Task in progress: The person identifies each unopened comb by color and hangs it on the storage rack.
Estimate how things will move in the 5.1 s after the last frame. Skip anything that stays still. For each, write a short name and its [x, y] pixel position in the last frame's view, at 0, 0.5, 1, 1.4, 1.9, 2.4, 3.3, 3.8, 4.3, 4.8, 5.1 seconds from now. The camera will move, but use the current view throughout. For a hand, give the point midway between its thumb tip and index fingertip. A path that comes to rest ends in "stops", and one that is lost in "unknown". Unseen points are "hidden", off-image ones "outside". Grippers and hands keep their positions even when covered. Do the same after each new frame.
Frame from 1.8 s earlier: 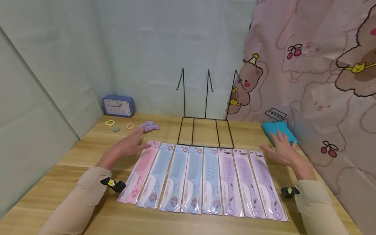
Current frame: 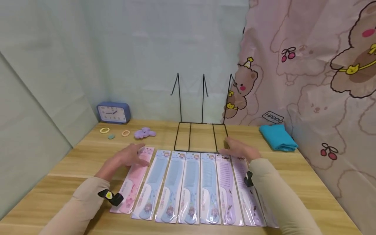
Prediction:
packaged pink comb: [134, 178] [134, 177] [133, 174] [132, 166] [152, 136] [165, 134] [176, 112] [175, 106] stops
left hand: [140, 154] [140, 153] [137, 151] [132, 146] [145, 118] [157, 116] [166, 99] [165, 102] [156, 115] [152, 149] [154, 158]

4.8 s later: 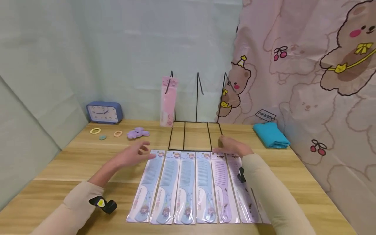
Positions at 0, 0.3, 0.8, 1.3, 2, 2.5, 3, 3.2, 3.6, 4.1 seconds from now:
packaged blue comb: [147, 184] [147, 184] [145, 183] [143, 184] [141, 171] [165, 152] [188, 140] [194, 134] [200, 132] [199, 123]
left hand: [146, 148] [148, 158] [149, 162] [150, 164] [144, 149] [162, 132] [183, 122] [189, 117] [194, 114] [192, 109]

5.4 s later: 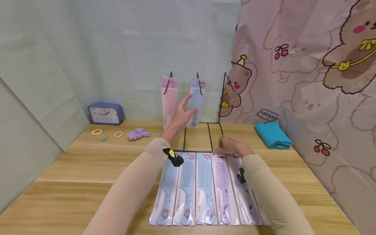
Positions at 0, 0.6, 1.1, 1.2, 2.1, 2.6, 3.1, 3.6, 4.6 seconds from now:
packaged blue comb: [166, 187] [166, 187] [166, 187] [166, 187] [159, 186] [160, 186] [157, 184] [165, 172] [199, 135]
left hand: [188, 101] [177, 130] [167, 150] [167, 152] [165, 156] [166, 157] [157, 157] [165, 144] [189, 109]

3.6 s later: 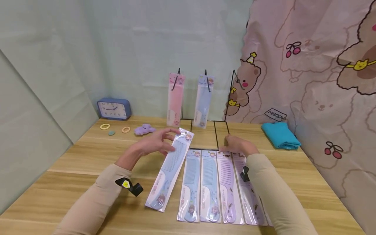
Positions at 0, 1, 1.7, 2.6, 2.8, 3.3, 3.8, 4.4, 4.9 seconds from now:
packaged blue comb: [171, 168] [206, 132] [206, 119] [204, 106] [205, 103] stops
left hand: [171, 141] [197, 106] [196, 97] [194, 93] [193, 95] [190, 109] [185, 135] [180, 154] [182, 151]

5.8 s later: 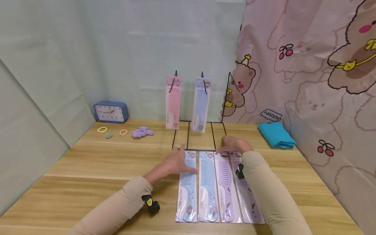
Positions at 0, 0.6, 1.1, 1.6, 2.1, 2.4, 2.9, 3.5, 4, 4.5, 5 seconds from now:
packaged blue comb: [188, 185] [186, 184] [185, 183] [179, 181] [179, 167] [189, 149] [202, 132] [202, 130] [201, 115] [201, 109] [199, 106]
left hand: [184, 157] [184, 158] [183, 158] [179, 160] [177, 144] [182, 128] [192, 113] [192, 112] [191, 101] [190, 98] [190, 101]

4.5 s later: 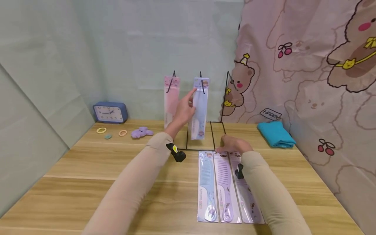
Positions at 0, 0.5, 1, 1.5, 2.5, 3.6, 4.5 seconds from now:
left hand: [189, 98] [188, 101] [185, 110] [185, 124] [201, 156] [202, 163] [199, 164]

